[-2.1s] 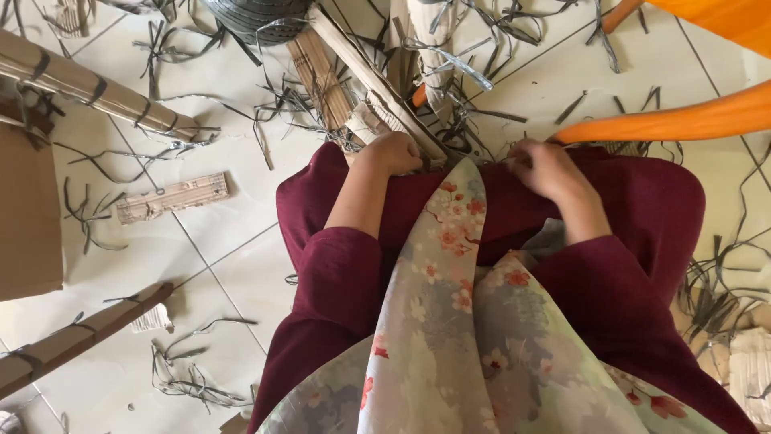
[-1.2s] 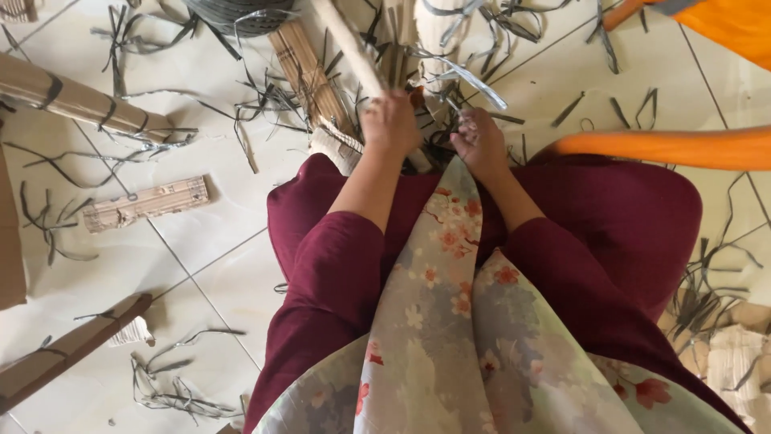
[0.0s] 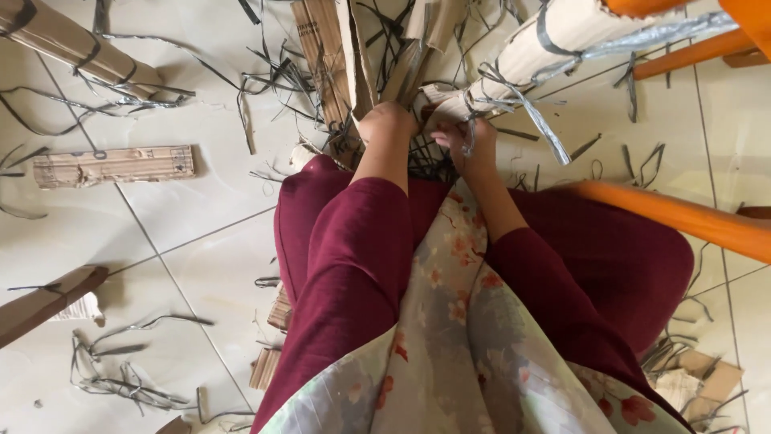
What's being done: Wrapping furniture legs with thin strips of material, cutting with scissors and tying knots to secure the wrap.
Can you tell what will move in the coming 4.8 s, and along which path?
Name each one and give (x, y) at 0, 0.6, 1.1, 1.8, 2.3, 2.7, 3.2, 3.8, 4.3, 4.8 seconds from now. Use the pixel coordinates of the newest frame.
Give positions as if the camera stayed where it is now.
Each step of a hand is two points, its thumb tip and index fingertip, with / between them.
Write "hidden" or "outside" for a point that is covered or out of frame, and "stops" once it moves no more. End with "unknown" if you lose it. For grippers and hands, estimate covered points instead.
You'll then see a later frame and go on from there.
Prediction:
dark plastic tying strip: hidden hidden hidden hidden (450, 125) (445, 103) (463, 123) (499, 118) (507, 114) (501, 118)
left hand: (401, 125)/(390, 120) (389, 140)/(390, 128) (386, 122)/(380, 111) (405, 69)/(393, 77) (441, 100)/(445, 95) (436, 75)/(439, 48) (422, 66)/(422, 62) (488, 133)/(478, 122) (496, 143)/(485, 120) (469, 127)/(462, 114)
right hand: (443, 121)/(451, 117) (460, 83)/(466, 107) (496, 80)/(501, 94) (478, 151)/(486, 146) (461, 154)/(460, 126) (444, 143)/(435, 154) (511, 183)/(506, 184) (518, 119)/(511, 117) (509, 121)/(516, 113) (501, 140)/(512, 112)

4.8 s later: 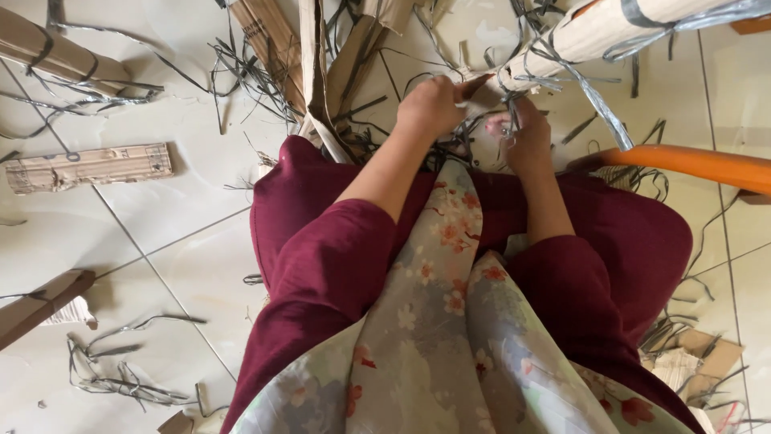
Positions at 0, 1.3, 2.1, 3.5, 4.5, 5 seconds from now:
black-handled scissors: hidden (457, 219) (513, 188) (462, 159) (467, 167) (467, 167)
dark plastic tying strip: (492, 106) (480, 95) (483, 90) (480, 83) (503, 99) (504, 92)
left hand: (459, 117)/(452, 104) (463, 105)/(465, 102) (472, 94)/(471, 91) (450, 78)/(459, 69) (433, 100)/(441, 86) (437, 113)/(436, 98)
right hand: (492, 129)/(503, 100) (467, 213)/(475, 208) (521, 219)/(530, 211) (470, 180)/(471, 160) (589, 92)/(590, 86) (574, 98)/(584, 87)

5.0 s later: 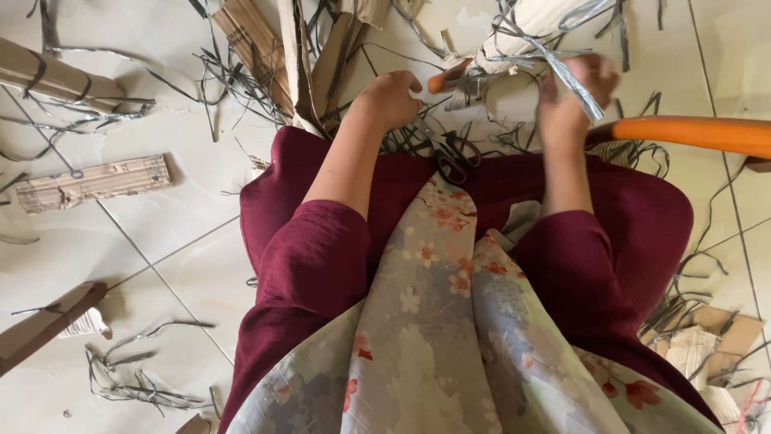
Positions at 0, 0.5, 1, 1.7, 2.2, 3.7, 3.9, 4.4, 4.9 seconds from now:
dark plastic tying strip: (482, 78) (474, 78) (473, 72) (473, 79) (481, 76) (454, 90) (454, 89) (462, 89) (462, 95)
left hand: (417, 107)/(416, 91) (414, 104)/(413, 88) (435, 97)/(437, 79) (429, 86)/(437, 91) (450, 74)/(445, 21) (455, 119)/(450, 126) (447, 126)/(441, 131) (455, 97)/(450, 95) (465, 100)/(457, 95)
right hand: (553, 76)/(561, 64) (494, 98)/(496, 97) (548, 69)/(541, 65) (475, 93)/(481, 106) (484, 92)/(482, 101) (456, 99)/(455, 117) (460, 98)/(452, 118) (469, 109)/(460, 113) (447, 131)/(443, 141)

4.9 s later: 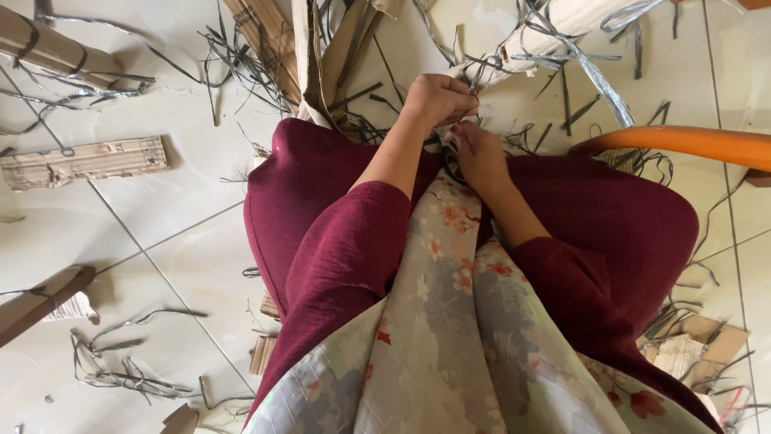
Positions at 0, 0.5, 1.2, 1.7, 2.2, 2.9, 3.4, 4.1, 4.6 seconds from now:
dark plastic tying strip: (472, 96) (471, 91) (467, 91) (460, 88) (455, 89) (463, 82) stops
left hand: (475, 101)/(467, 96) (467, 112)/(464, 109) (471, 131)/(462, 122) (445, 105)/(456, 109) (420, 91)/(430, 89) (417, 85)/(418, 87) (450, 88)/(452, 97) (472, 95)/(467, 93) (465, 99)/(463, 94)
right hand: (456, 131)/(451, 141) (479, 111)/(475, 95) (476, 108)/(473, 100) (466, 102)/(469, 100) (479, 97)/(479, 98) (503, 67)/(511, 65) (501, 75)/(506, 77) (466, 117)/(478, 121) (476, 99)/(476, 88)

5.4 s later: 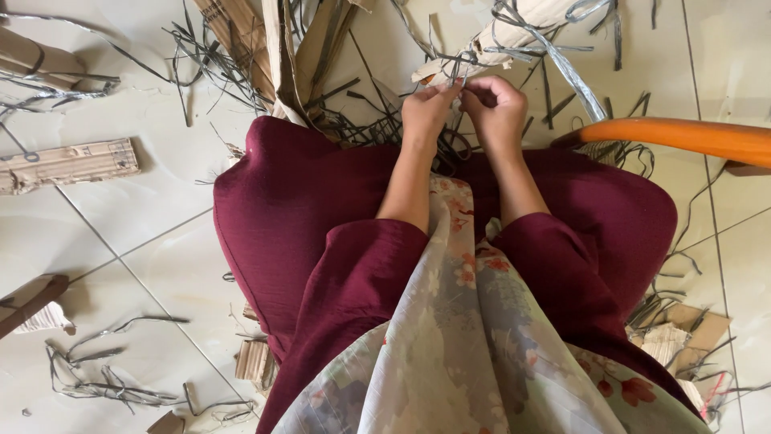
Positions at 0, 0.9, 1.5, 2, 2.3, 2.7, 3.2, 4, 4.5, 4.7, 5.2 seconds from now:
orange wooden chair: (657, 24) (657, 24) (657, 24) (657, 24) (657, 24) (657, 24) (657, 24) (657, 24) outside outside outside
dark plastic tying strip: (458, 80) (457, 80) (455, 76) (455, 76) (451, 75) (454, 71) (442, 79) (442, 79) hidden hidden hidden
left hand: (456, 87)/(451, 94) (453, 91)/(448, 94) (456, 95)/(452, 82) (451, 96)/(445, 86) (447, 94)/(443, 89) (436, 84)/(436, 75) (404, 102)/(418, 95) (391, 89)/(395, 62) (475, 90)/(466, 51) (482, 87)/(464, 72) (463, 73)/(469, 44)
right hand: (463, 95)/(465, 86) (473, 85)/(474, 74) (468, 87)/(466, 79) (466, 89)/(464, 81) (464, 88)/(461, 82) (481, 83)/(475, 77) (489, 108)/(494, 97) (567, 120)/(592, 111) (589, 99)/(585, 122) (595, 103)/(588, 131) (590, 96)/(580, 121)

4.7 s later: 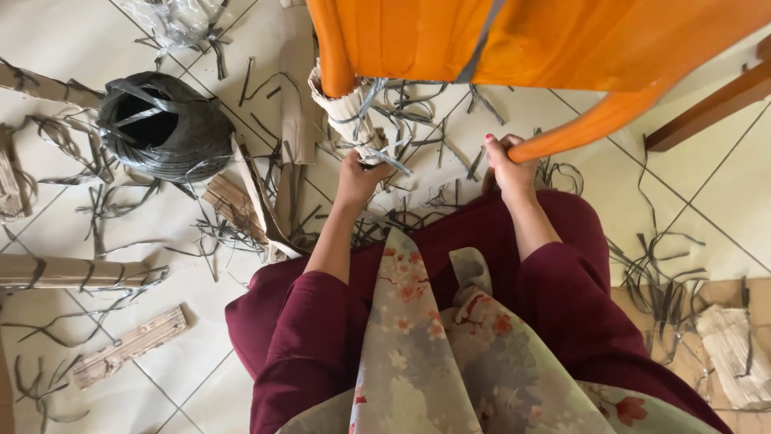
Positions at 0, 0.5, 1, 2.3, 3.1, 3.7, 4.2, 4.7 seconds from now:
orange wooden chair: (500, 42) (477, 22) (419, 20) (371, 49) (430, 99) stops
short dark plastic strip: hidden hidden hidden hidden hidden hidden (382, 207) (418, 204)
left hand: (394, 167)/(378, 162) (375, 165)/(367, 147) (357, 167)/(346, 148) (349, 247)/(317, 216) (439, 294)/(434, 295) (442, 291)/(435, 289) (446, 290)/(440, 287) (418, 212)/(405, 187)
right hand: (485, 138)/(493, 160) (478, 136)/(482, 157) (458, 132)/(466, 155) (435, 150)/(451, 145) (421, 204)/(424, 197) (366, 252)/(346, 234) (380, 185)/(389, 206) (429, 209)/(427, 218)

